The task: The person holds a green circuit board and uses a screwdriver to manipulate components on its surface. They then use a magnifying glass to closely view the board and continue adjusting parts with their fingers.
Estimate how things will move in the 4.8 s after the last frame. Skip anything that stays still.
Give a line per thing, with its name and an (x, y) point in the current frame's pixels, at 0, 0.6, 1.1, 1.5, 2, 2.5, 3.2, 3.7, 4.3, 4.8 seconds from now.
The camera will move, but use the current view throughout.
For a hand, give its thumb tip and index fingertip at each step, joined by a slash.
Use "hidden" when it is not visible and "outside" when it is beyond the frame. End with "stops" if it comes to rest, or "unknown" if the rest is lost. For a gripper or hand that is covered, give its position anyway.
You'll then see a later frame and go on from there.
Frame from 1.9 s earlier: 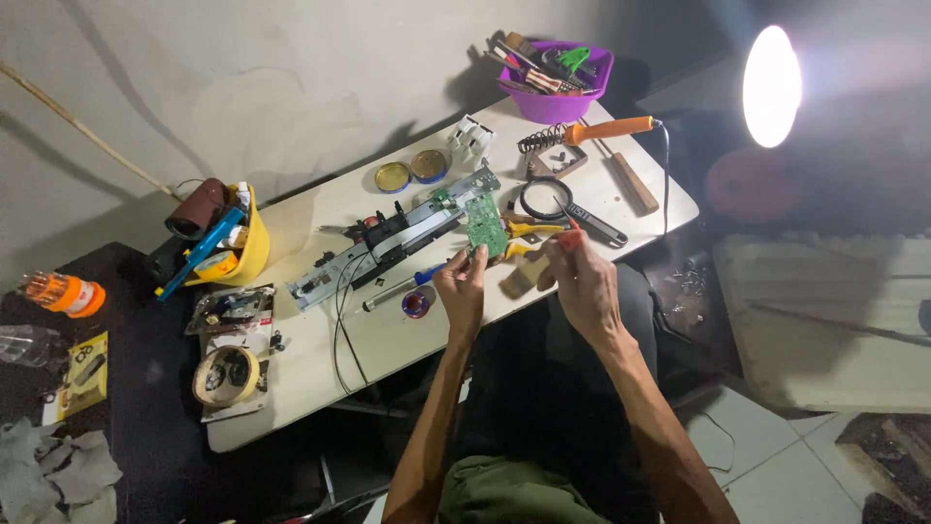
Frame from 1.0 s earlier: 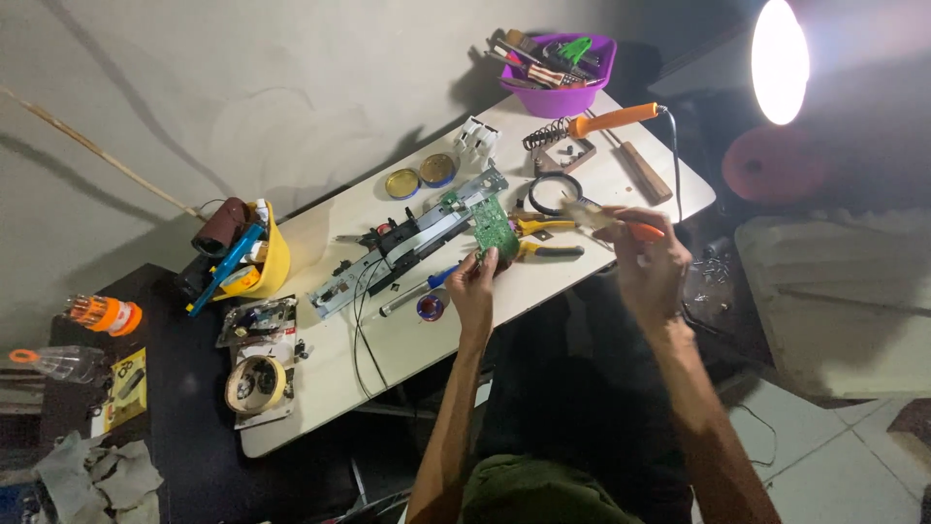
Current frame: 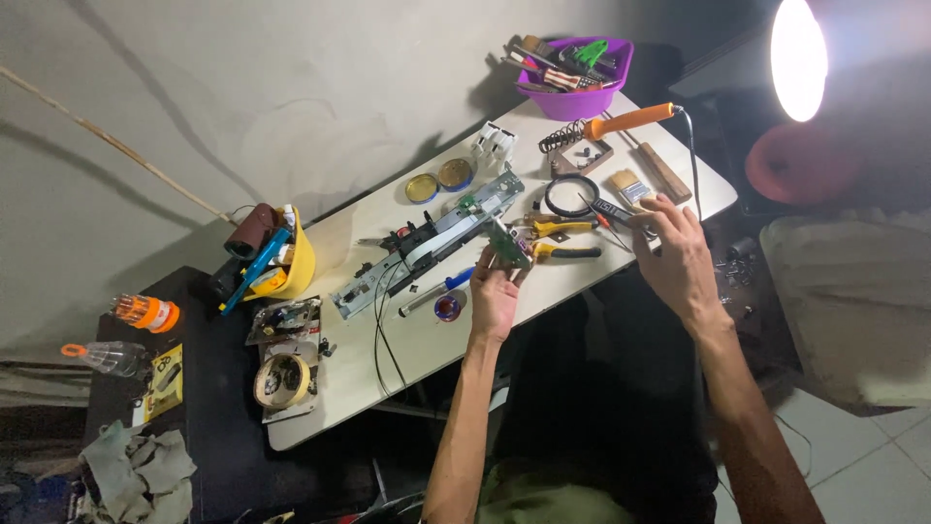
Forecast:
green circuit board: (508, 245) (490, 288) (494, 301) (511, 302) (510, 301) (509, 298) (488, 290) stops
left hand: (510, 269)/(501, 239) (494, 274)/(497, 279) (498, 297)/(495, 298) (516, 292)/(506, 305) (518, 290)/(507, 299) (514, 281)/(507, 296) (495, 279)/(486, 287) (497, 279)/(486, 288) (492, 274)/(486, 291) (497, 279)/(490, 293)
right hand: (634, 233)/(631, 222) (553, 310)/(547, 303) (526, 376)/(519, 351) (518, 360)/(521, 335) (519, 349)/(522, 330) (533, 353)/(519, 336) (510, 363)/(507, 342) (518, 358)/(512, 337) (530, 350)/(522, 338) (532, 342)/(514, 331)

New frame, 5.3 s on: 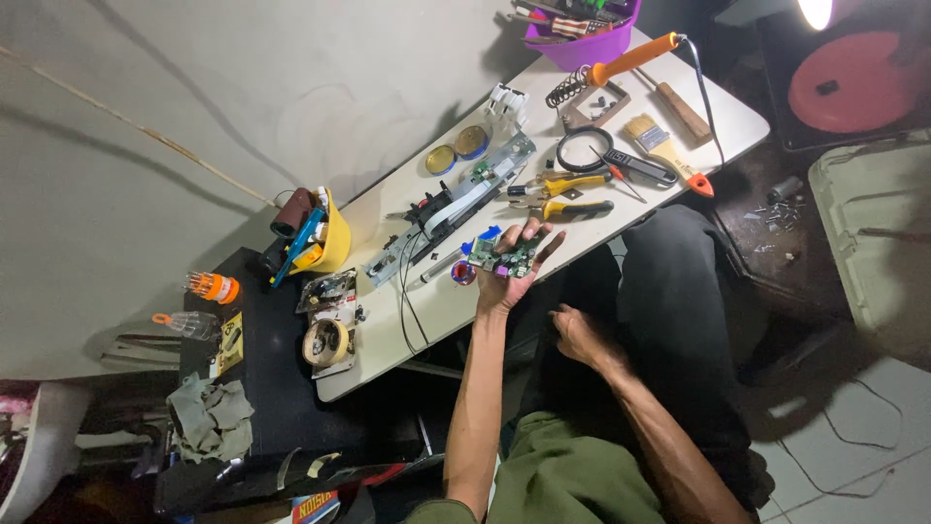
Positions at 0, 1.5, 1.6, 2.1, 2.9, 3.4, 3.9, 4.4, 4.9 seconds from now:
left hand: (502, 235)/(503, 255) (515, 240)/(505, 254) (515, 240)/(506, 255) (515, 242)/(504, 256) (514, 243)/(504, 256) (517, 240)/(506, 257) (503, 232)/(501, 247) (504, 233)/(514, 227) (463, 228)/(514, 224)
right hand: (566, 310)/(561, 299) (568, 325)/(550, 308) (553, 334)/(548, 306) (549, 326)/(547, 319) (566, 308)/(551, 298) (565, 303)/(572, 279) (547, 335)/(543, 311) (609, 178)/(614, 165) (616, 176)/(624, 152)

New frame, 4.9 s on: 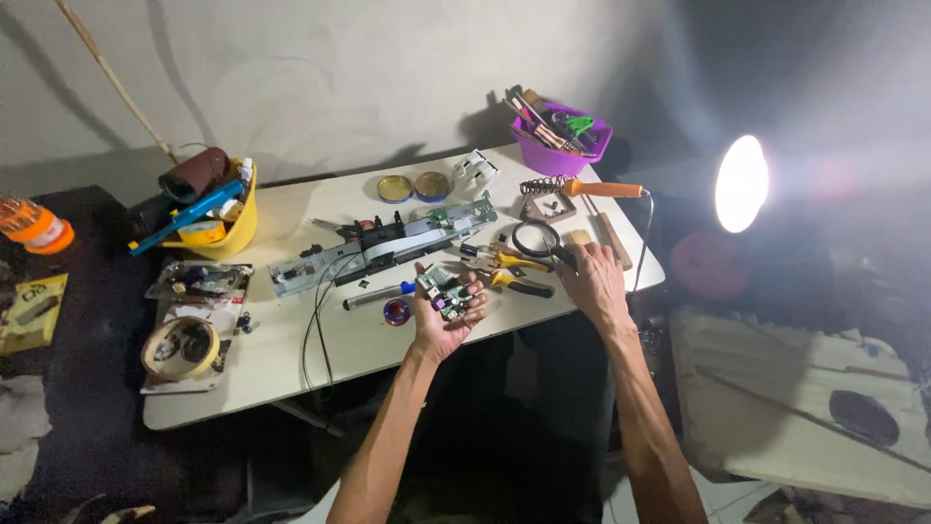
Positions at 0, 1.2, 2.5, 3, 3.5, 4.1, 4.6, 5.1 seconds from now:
green circuit board: (444, 291) (477, 299) stops
black magnifying glass: (551, 249) (491, 327) (538, 349) (544, 353) stops
left hand: (418, 264)/(471, 277) (464, 277)/(483, 282) (451, 272)/(495, 269) stops
right hand: (558, 267)/(567, 249) (462, 344)/(483, 289) (531, 364)/(542, 344) (538, 368)/(550, 351) stops

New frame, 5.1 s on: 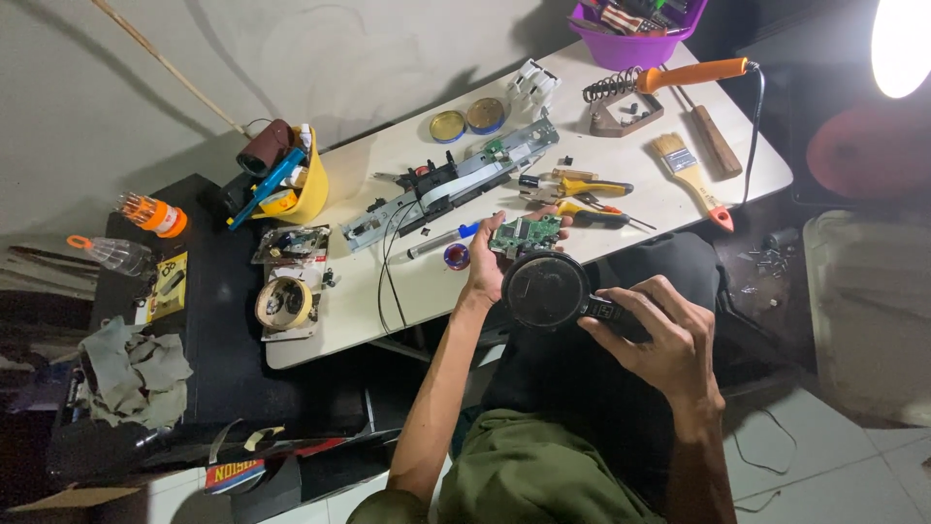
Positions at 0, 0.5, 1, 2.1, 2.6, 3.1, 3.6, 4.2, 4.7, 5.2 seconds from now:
green circuit board: (527, 234) (526, 235) (524, 236) (526, 236) (523, 235) (524, 232) (520, 233) (512, 233) (516, 221) (537, 204)
black magnifying glass: (579, 300) (583, 299) (588, 297) (588, 296) (584, 296) (585, 289) (651, 181) (633, 172) stops
left hand: (500, 213)/(554, 206) (501, 215)/(555, 205) (501, 217)/(554, 206) (502, 217)/(555, 205) (499, 216)/(554, 205) (500, 212)/(546, 200) (489, 210)/(518, 209) (487, 199)/(528, 195) (488, 201)/(525, 194) (538, 212)/(542, 207)
right hand: (586, 315)/(600, 294) (589, 313)/(605, 295) (594, 308)/(611, 293) (595, 308)/(609, 292) (592, 310)/(606, 293) (593, 302)/(606, 282) (650, 198)/(670, 196) (628, 191)/(643, 171) (525, 246)/(529, 225) (546, 218)/(549, 217)

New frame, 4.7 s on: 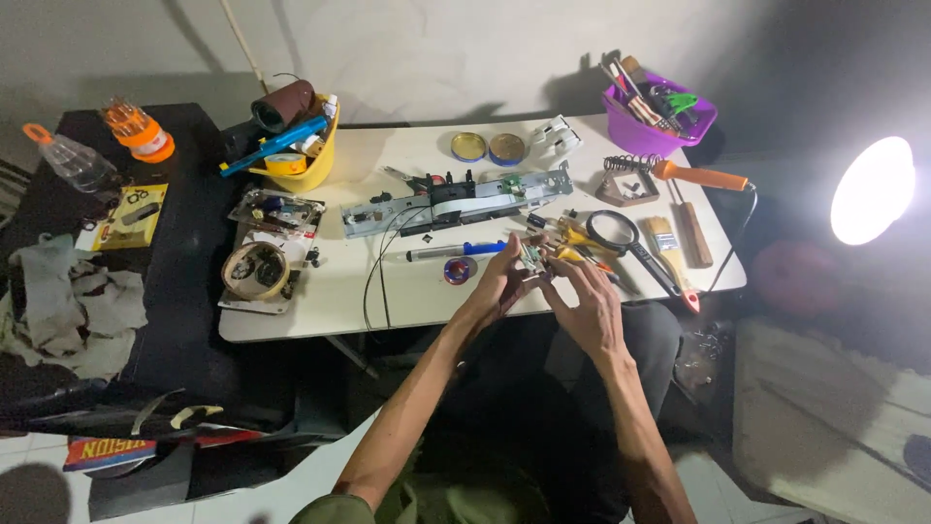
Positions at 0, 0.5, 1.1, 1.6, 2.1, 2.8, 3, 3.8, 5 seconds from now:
green circuit board: (535, 256) (558, 246) (562, 247) (564, 238) stops
left hand: (517, 231)/(544, 234) (558, 253)/(560, 250) (562, 250)/(561, 263) (567, 239)/(562, 260) (556, 241)/(548, 267) (561, 238)/(550, 265) (560, 237)/(550, 266) (567, 237)/(555, 265) (561, 242)/(552, 267)
right hand: (540, 281)/(551, 263) (567, 262)/(565, 260) (600, 255)/(588, 245) (588, 261)/(586, 245) (587, 268)/(599, 233) (586, 268)/(588, 254) (604, 265)/(610, 247) (626, 277)/(622, 256) (615, 278)/(621, 261)

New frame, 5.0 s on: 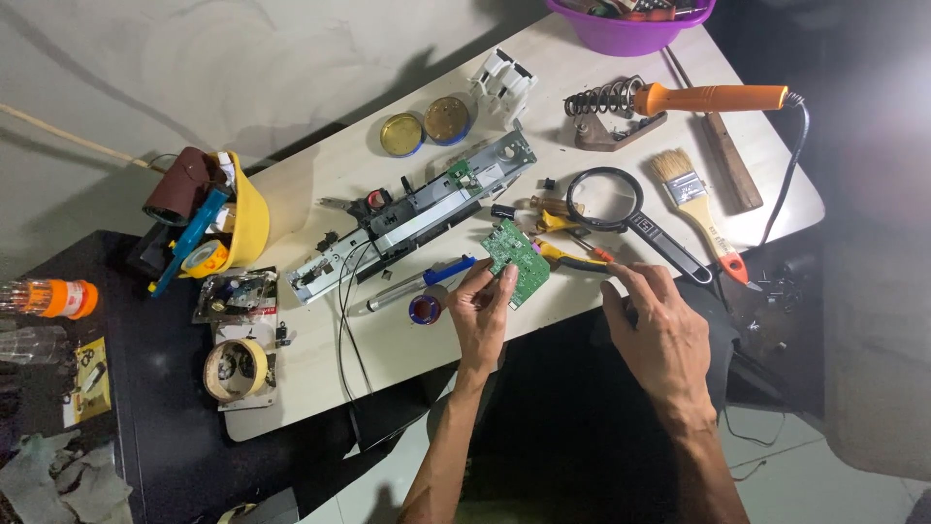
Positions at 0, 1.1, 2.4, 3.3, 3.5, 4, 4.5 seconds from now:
green circuit board: (516, 262) (520, 263) (519, 262) (517, 272) (523, 281) (529, 276) (532, 281)
left hand: (520, 266)/(517, 302) (519, 266)/(518, 301) (525, 266)/(522, 272) (516, 281)/(514, 278) (518, 286)/(516, 274) (520, 294)/(508, 272) (277, 350)/(266, 340)
right hand: (606, 291)/(608, 267) (560, 310)/(555, 279) (560, 308)/(558, 274) (549, 307)/(560, 280) (549, 309)/(554, 293) (552, 303)/(564, 293) (553, 309)/(567, 298)

